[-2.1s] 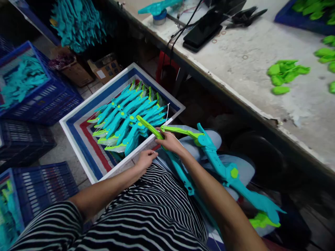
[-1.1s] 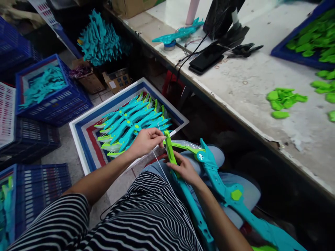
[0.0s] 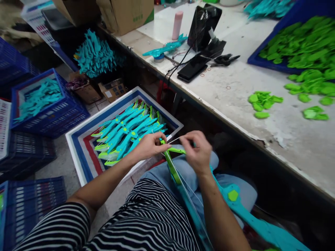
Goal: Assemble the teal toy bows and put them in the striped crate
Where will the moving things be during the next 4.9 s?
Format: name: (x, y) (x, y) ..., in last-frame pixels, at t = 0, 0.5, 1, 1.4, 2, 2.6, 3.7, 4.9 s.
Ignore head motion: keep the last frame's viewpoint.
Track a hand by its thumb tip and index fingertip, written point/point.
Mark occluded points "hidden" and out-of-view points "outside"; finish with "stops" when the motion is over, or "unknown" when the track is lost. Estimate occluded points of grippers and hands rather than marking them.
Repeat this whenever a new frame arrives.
teal and green toy bow: (191, 209) (199, 205) (200, 205) (203, 209) (218, 231) outside (228, 243) (268, 108)
left hand: (171, 146)/(166, 145) (182, 138)/(184, 140) (189, 137)/(181, 140) (187, 137)/(183, 140) (185, 146)/(181, 145) (182, 151)/(181, 145) (175, 192)/(181, 178) unknown
right hand: (189, 135)/(188, 139) (176, 152)/(172, 151) (185, 140)/(181, 141) (185, 141)/(182, 133) (186, 142)/(180, 144) (200, 159)/(191, 158) outside (334, 207)/outside

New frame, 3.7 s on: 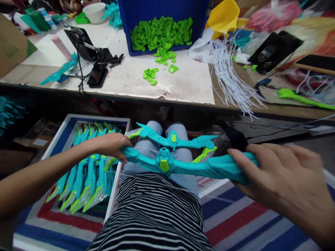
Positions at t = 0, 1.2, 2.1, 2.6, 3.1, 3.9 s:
teal and green toy bow: (165, 162) (101, 81) (41, 196) (75, 166) hidden hidden
teal and green toy bow: (173, 140) (173, 140) (173, 140) (173, 140) (171, 144) (167, 134)
left hand: (129, 165)/(131, 154) outside/(8, 30) (71, 178)/(71, 183) (73, 163)/(71, 162) (144, 142)/(144, 134) (127, 136)/(124, 113)
right hand: (231, 162)/(229, 151) (164, 106)/(164, 88) (96, 185)/(91, 178) (175, 125)/(181, 121) (189, 147)/(200, 143) (190, 137)/(205, 129)

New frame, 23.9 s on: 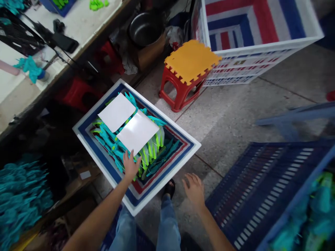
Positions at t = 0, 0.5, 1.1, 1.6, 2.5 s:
white crate with striped lining: (135, 143) (138, 140) (127, 127) stops
white paper sheet: (117, 112) (117, 112) (121, 116) (118, 120) (117, 121)
white paper sheet: (138, 131) (138, 133) (141, 138) (135, 140) (136, 140)
left hand: (138, 158)/(132, 151) (153, 114)/(139, 116) (155, 121)/(142, 121) (151, 124)/(140, 123) (142, 129)/(130, 138)
right hand: (183, 180)/(183, 176) (179, 130)/(177, 126) (128, 111)/(124, 104) (126, 118)/(120, 111) (126, 126)/(118, 122)

